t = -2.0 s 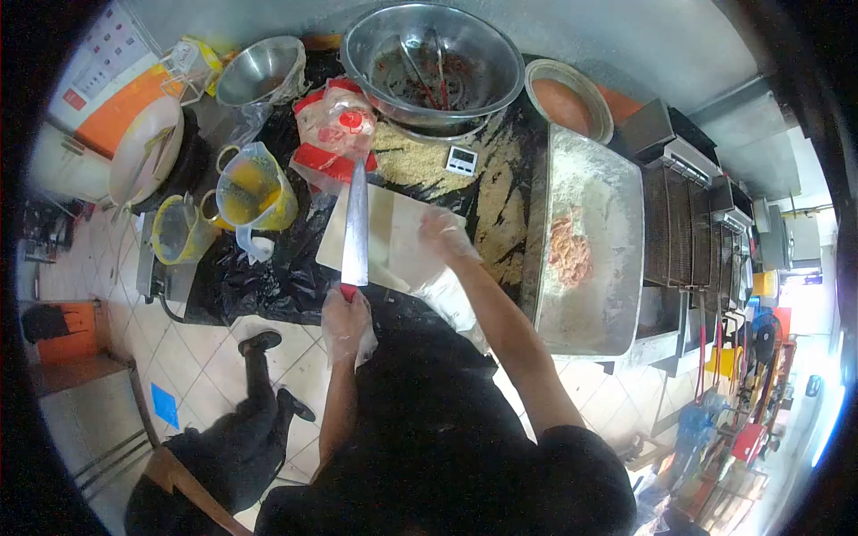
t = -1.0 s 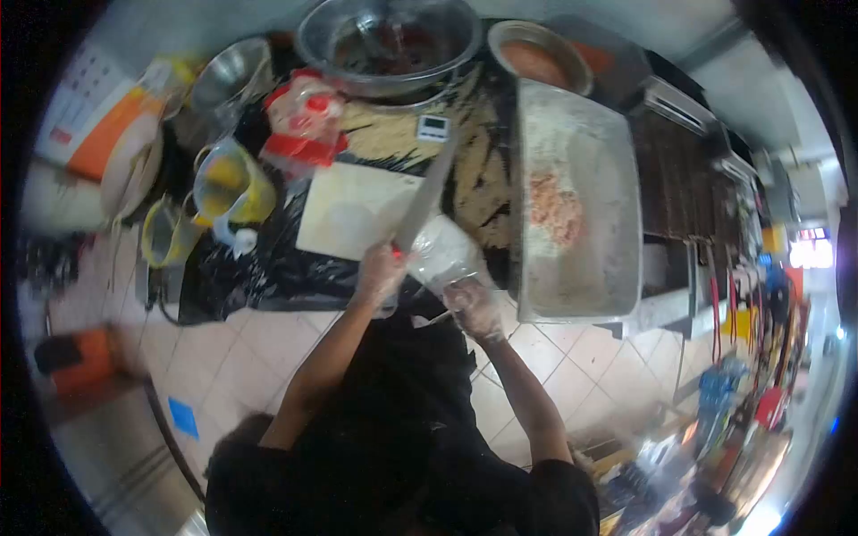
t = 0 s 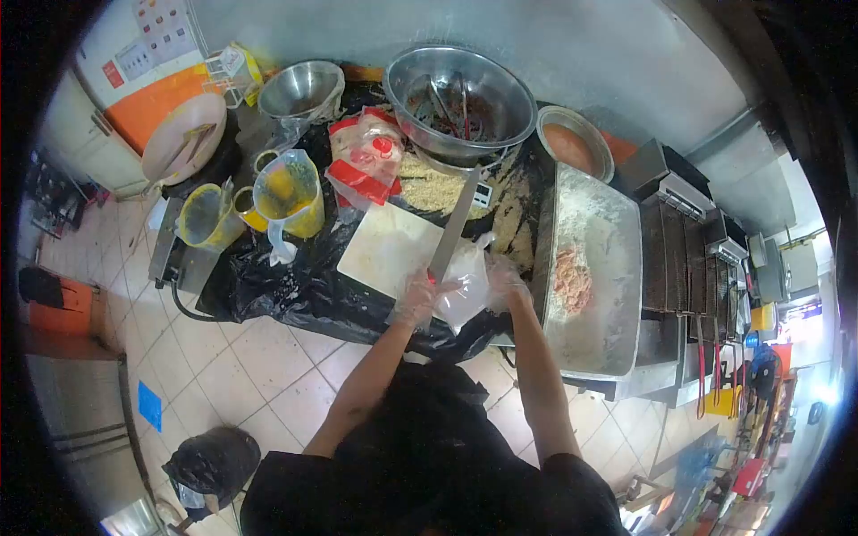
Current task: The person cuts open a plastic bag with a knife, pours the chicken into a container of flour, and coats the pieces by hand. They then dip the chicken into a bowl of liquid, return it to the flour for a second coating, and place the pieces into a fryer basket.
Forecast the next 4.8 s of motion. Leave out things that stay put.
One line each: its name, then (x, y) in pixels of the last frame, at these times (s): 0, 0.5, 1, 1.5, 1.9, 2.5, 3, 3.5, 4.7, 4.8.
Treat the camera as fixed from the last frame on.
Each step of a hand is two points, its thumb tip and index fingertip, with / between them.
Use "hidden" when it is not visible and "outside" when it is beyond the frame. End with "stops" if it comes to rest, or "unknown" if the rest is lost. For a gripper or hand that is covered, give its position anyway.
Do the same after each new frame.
large knife with red handle: (450, 234) (435, 231) (457, 218) (466, 175) (424, 175) (434, 244) (437, 279) (439, 280) (436, 247) (436, 244)
clear plastic bag of flour: (464, 284) (472, 264) (479, 268) (477, 272) (484, 266) (479, 267) (476, 265) (478, 259) (516, 284) (515, 285)
left hand: (457, 283)/(439, 267) (447, 273)/(432, 263) (468, 253)/(458, 248) (473, 239)/(456, 235) (466, 226)/(454, 225) (427, 284)/(406, 270) (427, 305)/(427, 303) (433, 301)/(434, 313) (497, 263)/(511, 242) (489, 265)/(504, 247)
right hand: (489, 260)/(491, 254) (496, 254)/(500, 242) (486, 261)/(502, 250) (492, 255)/(501, 254) (519, 253)/(518, 253) (491, 220)/(501, 205) (487, 219)/(486, 215) (489, 212)/(492, 209) (563, 211)/(557, 212) (558, 213)/(551, 214)

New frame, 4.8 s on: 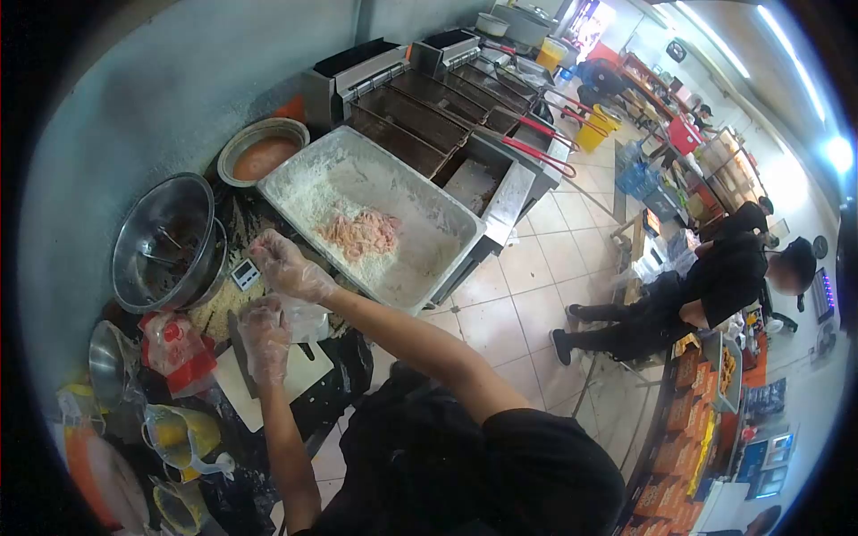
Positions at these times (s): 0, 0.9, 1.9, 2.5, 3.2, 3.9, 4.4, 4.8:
large knife with red handle: (244, 359) (255, 396) hidden hidden hidden (253, 380) stops
clear plastic bag of flour: (303, 316) (298, 329) (274, 243) (310, 175) (299, 218) (303, 208) (241, 270) (272, 250)
left hand: (283, 322)/(274, 301) (263, 356)/(258, 349) (248, 247)/(257, 249) (356, 137)/(326, 126) (310, 185)/(287, 199) (276, 244)/(289, 234) (239, 301)/(250, 289) (288, 267)/(284, 273)
right hand: (255, 248)/(256, 252) (296, 332)/(288, 305) (320, 213)/(323, 209) (358, 205)/(350, 211) (361, 207)/(372, 200) (343, 165)/(336, 162) (255, 259)/(250, 259) (273, 229)/(273, 231)

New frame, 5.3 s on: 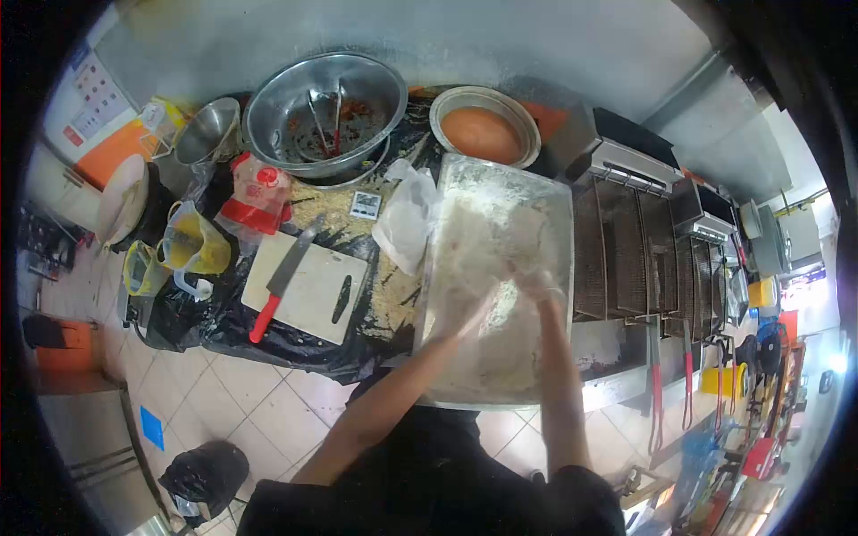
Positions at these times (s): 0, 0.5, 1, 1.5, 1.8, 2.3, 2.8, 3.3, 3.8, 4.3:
handful of raw chicken strips: hidden hidden (483, 260) hidden hidden hidden (488, 242) (491, 264) hidden hidden
left hand: (491, 283)/(471, 268) (483, 252)/(472, 249) (468, 245)/(463, 239) (477, 258)/(468, 258) (474, 261)/(466, 257) (469, 277)/(461, 283) (477, 248)/(476, 234) (493, 252)/(487, 246) (481, 253)/(471, 250) (474, 264)/(468, 265)
right hand: (514, 265)/(524, 259) (519, 265)/(518, 264) (493, 253)/(494, 248) (483, 272)/(489, 255) (504, 274)/(508, 266) (478, 300)/(481, 296) (487, 258)/(492, 237) (491, 274)/(492, 247) (499, 270)/(499, 260) (482, 284)/(484, 274)

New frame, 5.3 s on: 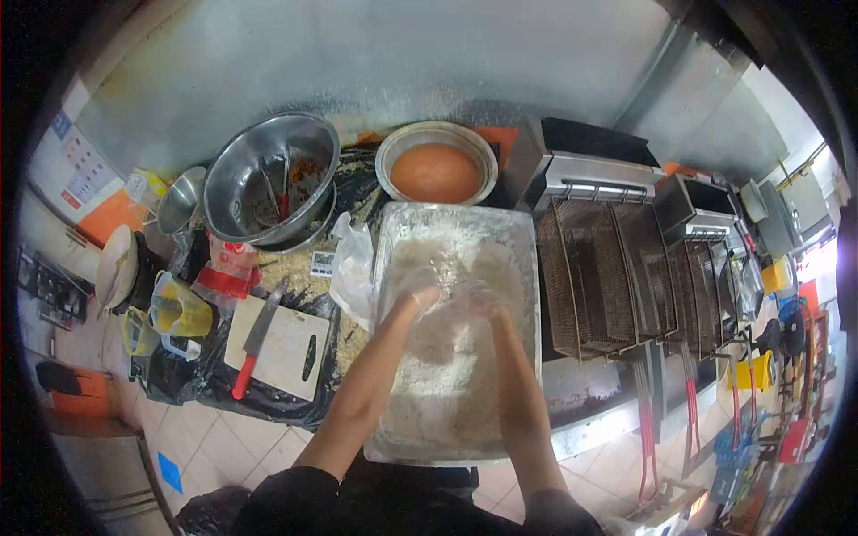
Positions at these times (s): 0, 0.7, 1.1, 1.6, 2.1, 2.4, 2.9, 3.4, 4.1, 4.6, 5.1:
handful of raw chicken strips: (448, 275) hidden hidden (456, 303) (456, 296) (456, 291) (459, 295) (457, 290) (458, 297) (448, 296) (446, 300)
left hand: (440, 288)/(435, 286) (450, 316)/(442, 320) (437, 345)/(432, 344) (437, 304)/(439, 302) (440, 290)/(436, 285) (434, 289)/(426, 289) (435, 269)/(438, 250) (437, 281)/(434, 281) (434, 301)/(436, 295) (443, 294)/(444, 289) (438, 294)/(438, 284)
right hand: (456, 295)/(459, 285) (447, 327)/(457, 315) (439, 342)/(449, 332) (465, 314)/(473, 307) (475, 306)/(481, 296) (482, 294)/(484, 297) (481, 308)/(495, 294) (485, 285)/(482, 275) (468, 298)/(467, 287) (478, 298)/(473, 284) (471, 298)/(463, 293)

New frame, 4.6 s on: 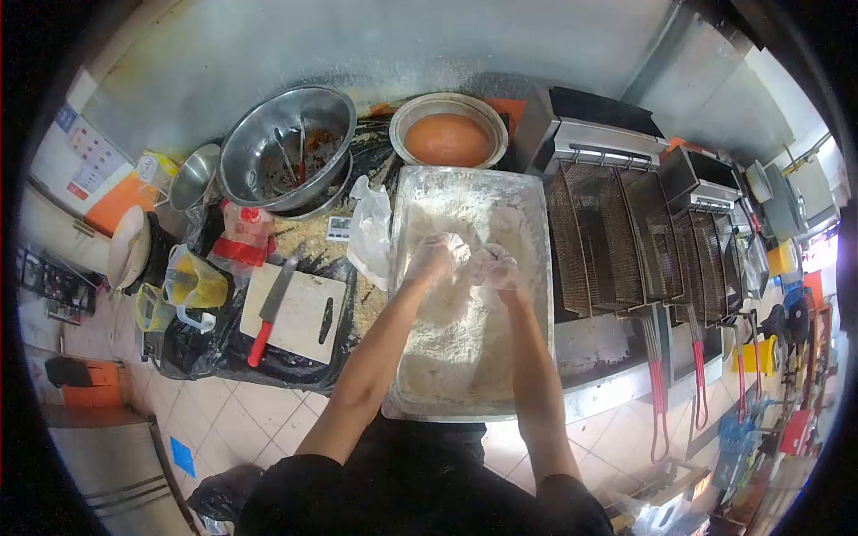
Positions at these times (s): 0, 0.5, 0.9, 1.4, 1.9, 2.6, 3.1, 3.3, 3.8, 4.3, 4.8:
handful of raw chicken strips: (464, 252) (463, 254) (480, 271) (488, 296) (507, 288) (476, 260) (480, 251) (508, 245) (455, 135) (433, 135) (433, 135)
left hand: (458, 252)/(458, 248) (455, 250)/(453, 241) (455, 273)/(449, 269) (437, 255)/(435, 252) (449, 254)/(442, 252) (471, 247)/(473, 243) (440, 252)/(458, 242) (427, 306)/(429, 279) (423, 350)/(418, 326) (434, 349)/(427, 332) (457, 263)/(445, 247)
right hand: (492, 256)/(486, 243) (485, 256)/(477, 252) (496, 268)/(494, 267) (470, 293)/(479, 281) (497, 281)/(494, 273) (502, 265)/(493, 255) (491, 254)/(492, 234) (505, 230)/(497, 217) (443, 118)/(438, 113) (454, 221)/(453, 210) (487, 208)/(492, 200)

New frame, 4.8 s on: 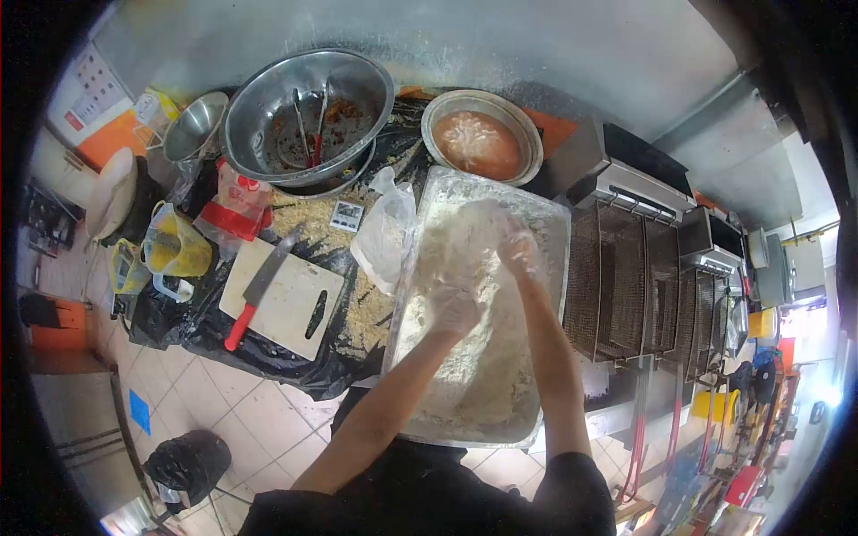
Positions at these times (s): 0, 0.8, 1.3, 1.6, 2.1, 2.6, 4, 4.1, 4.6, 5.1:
flour-coated chicken strips: hidden (467, 301) (473, 292) (483, 286) (481, 299) (466, 290) (468, 337) (465, 345) (469, 340) (484, 322)
left hand: (472, 283)/(463, 263) (447, 303)/(442, 289) (452, 288)/(445, 285) (458, 285)/(460, 281) (469, 301)/(467, 300) (454, 302)/(455, 294) (447, 358)/(442, 356) (448, 364)/(443, 362) (454, 332)/(446, 333) (501, 329)/(497, 334)
right hand: (509, 228)/(518, 221) (477, 287)/(478, 276) (519, 262)/(519, 256) (505, 284)/(509, 276) (491, 293)/(495, 286) (481, 270)/(477, 268) (505, 315)/(497, 304) (484, 341)/(480, 328) (484, 331)/(478, 317) (491, 314)/(488, 300)

